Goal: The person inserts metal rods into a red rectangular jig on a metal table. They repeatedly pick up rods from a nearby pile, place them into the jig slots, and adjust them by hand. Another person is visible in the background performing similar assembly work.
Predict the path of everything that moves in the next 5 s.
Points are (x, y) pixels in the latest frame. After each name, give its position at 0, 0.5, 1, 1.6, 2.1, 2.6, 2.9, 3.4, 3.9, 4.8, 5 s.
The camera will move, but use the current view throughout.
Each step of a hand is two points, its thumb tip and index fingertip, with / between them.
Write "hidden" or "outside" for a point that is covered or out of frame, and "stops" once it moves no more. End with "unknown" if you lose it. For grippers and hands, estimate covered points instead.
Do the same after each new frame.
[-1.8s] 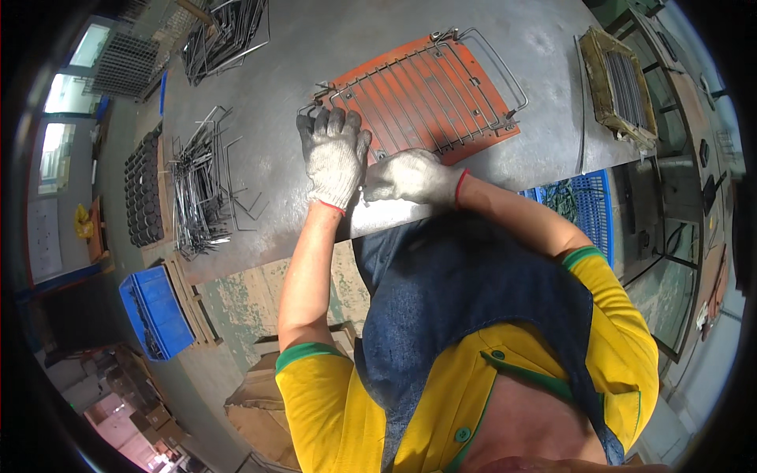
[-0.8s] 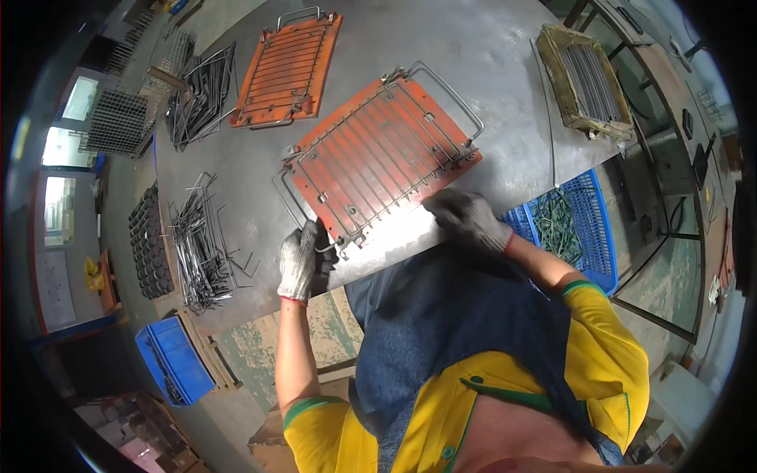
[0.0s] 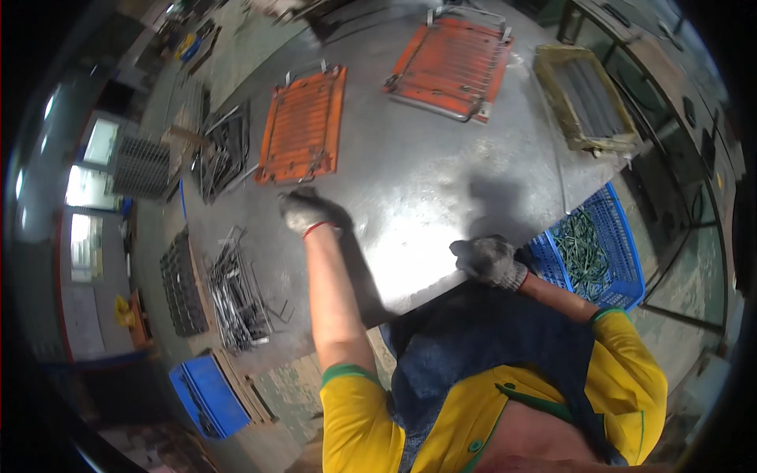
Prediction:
orange-red rectangular jig with wire handles: (302, 125) (338, 168) (371, 214) (375, 211) (371, 211) (368, 213) (372, 212) (372, 211) (378, 205) stops
bunch of straight metal rods: hidden hidden hidden (566, 73) (578, 76) (566, 96) (570, 90) (573, 67) (507, 122) (399, 228) (411, 233)
left hand: (287, 172)/(296, 165) (312, 230)/(326, 222) (317, 274)/(332, 277) (309, 261)/(327, 258) (300, 253)/(316, 250) (299, 255)/(314, 253) (302, 252)/(317, 249) (304, 248)/(316, 247) (319, 224)/(305, 210) (410, 241)/(407, 213) (418, 245)/(418, 221)
right hand: (456, 267)/(457, 251) (474, 222)/(467, 202) (554, 96)/(556, 96) (564, 97)/(569, 103) (573, 84)/(568, 91) (559, 96)/(557, 94) (570, 102)/(572, 103) (572, 85)/(573, 91) (499, 146)/(490, 141) (413, 248)/(409, 239) (415, 256)/(414, 248)

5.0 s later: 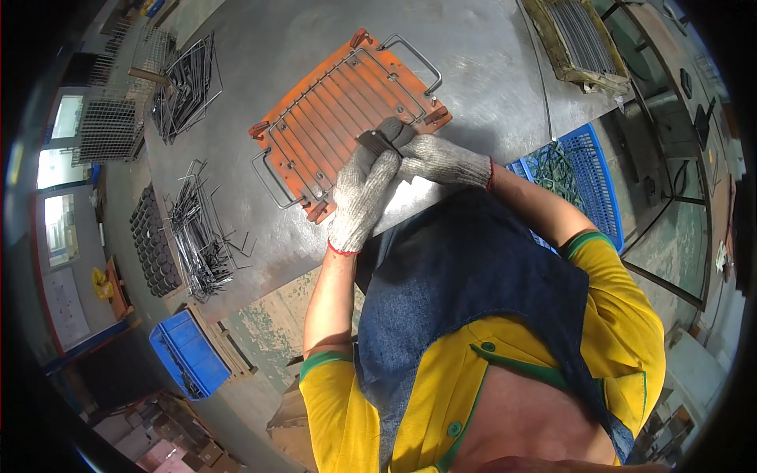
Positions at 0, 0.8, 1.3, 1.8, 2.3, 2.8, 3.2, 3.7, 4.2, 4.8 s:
bunch of straight metal rods: (386, 142) (364, 101) (366, 90) (388, 106) (355, 124) (334, 142) (337, 143) hidden hidden hidden
left hand: (392, 152)/(394, 128) (359, 88)/(377, 90) (369, 85)/(356, 89) (387, 82)/(379, 62) (359, 111)/(352, 89) (333, 138)/(326, 118) (341, 143)/(327, 112) (344, 184)/(318, 149) (335, 174)/(315, 152) (328, 174)/(311, 151)
right hand: (389, 168)/(388, 163) (385, 153)/(375, 145) (388, 136)/(373, 127) (429, 78)/(432, 60) (426, 83)/(425, 71) (429, 70)/(432, 64) (430, 69)/(431, 60) (553, 9)/(562, 8) (568, 38)/(573, 40) (565, 40)/(570, 43)

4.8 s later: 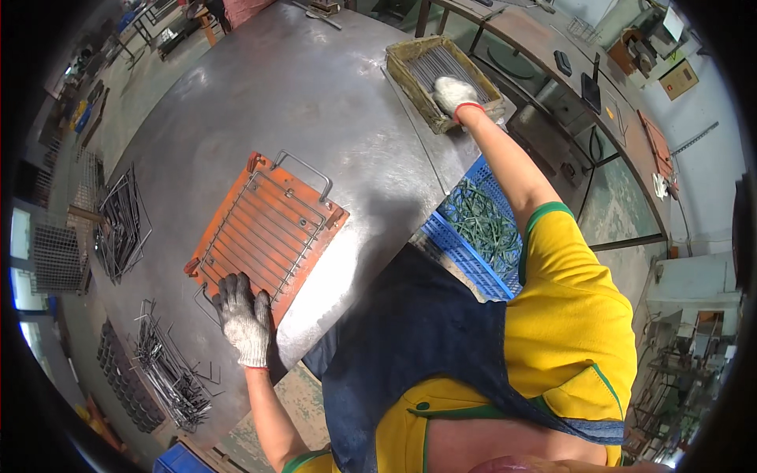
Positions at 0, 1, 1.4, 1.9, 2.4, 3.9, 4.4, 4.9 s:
straight metal rod: hidden (451, 67) (440, 69) (237, 263) (246, 267) hidden hidden hidden
bent metal wire: hidden hidden hidden hidden hidden (182, 346) (286, 219) (286, 203)
left hand: (261, 296)/(241, 278) (249, 271)/(239, 265) (245, 264)/(233, 251) (231, 264)/(222, 252) (232, 264)/(229, 253) (167, 335)/(174, 333) (269, 196)/(279, 196) (287, 190)/(271, 184)
right hand: (436, 89)/(442, 88) (451, 72)/(454, 76) (426, 44)/(422, 54) (247, 266)/(259, 272) (252, 276)/(258, 269) (304, 301)/(295, 282) (326, 212)/(319, 213) (322, 216)/(324, 204)

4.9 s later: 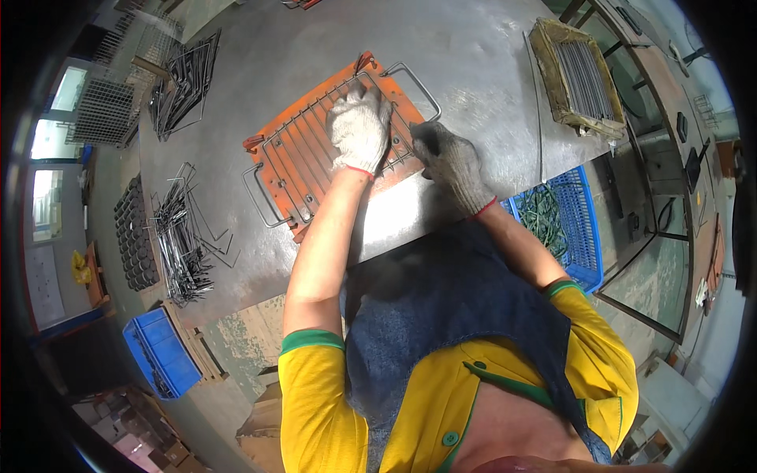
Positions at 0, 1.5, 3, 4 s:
orange-red rectangular jig with wire handles: (337, 144) (353, 142) (346, 148) (346, 148)
bent metal wire: hidden (182, 227) (299, 188) (292, 187)
left hand: (390, 102)/(374, 90) (199, 206)/(195, 211) (303, 171)/(297, 166) (308, 178)/(303, 158)
right hand: (416, 143)/(421, 133) (445, 99)/(444, 94) (335, 219)/(318, 206) (314, 235)/(318, 224)

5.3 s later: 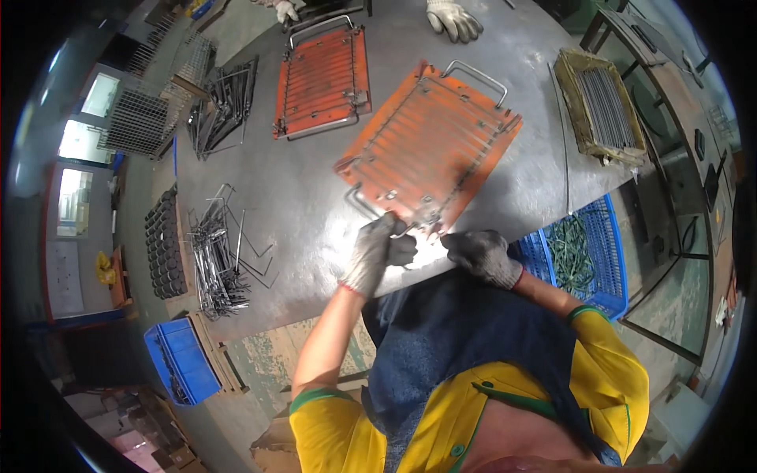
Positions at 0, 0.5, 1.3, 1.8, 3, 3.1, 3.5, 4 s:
red rectangular jig with wire handles: (323, 79) (323, 79) (325, 107) (330, 186) (337, 214) (336, 213) (327, 208) (350, 185)
orange-red rectangular jig with wire handles: (428, 149) (467, 85) stops
left hand: (388, 213)/(399, 228) (384, 131)/(372, 124) (360, 156)/(351, 160) (358, 264)/(349, 256) (292, 273)/(283, 271) (292, 273)/(284, 270) (281, 276)/(262, 271) (287, 250)/(266, 237)
right hand: (451, 260)/(446, 244) (444, 252)/(439, 236) (444, 246)/(440, 227) (447, 244)/(443, 230) (445, 239)/(440, 226) (455, 224)/(447, 215) (618, 93)/(617, 91) (577, 104)/(576, 101)

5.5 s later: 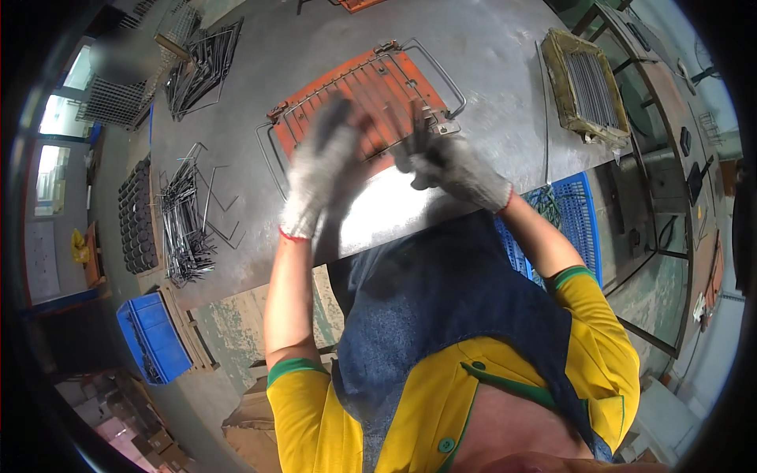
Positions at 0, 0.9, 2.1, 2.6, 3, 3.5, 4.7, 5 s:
red rectangular jig with wire handles: (358, 116) (358, 116) (358, 116) (358, 116) (366, 117) (362, 118) (358, 122) (369, 142)
bunch of straight metal rods: (408, 132) (394, 174) (381, 96) (400, 114) (382, 117) (364, 125) (337, 144) (342, 158)
left hand: (350, 129)/(337, 109) (417, 176)/(419, 160) (393, 88)/(380, 81) (406, 93)/(399, 73) (388, 117)/(385, 90) (379, 129)/(379, 101) (357, 163)/(344, 128) (365, 183)/(352, 151)
right hand: (411, 164)/(412, 165) (398, 186)/(386, 165) (399, 134)/(391, 128) (454, 66)/(458, 58) (442, 88)/(443, 89) (446, 82)/(443, 87) (447, 80)/(445, 81) (463, 113)/(463, 106)

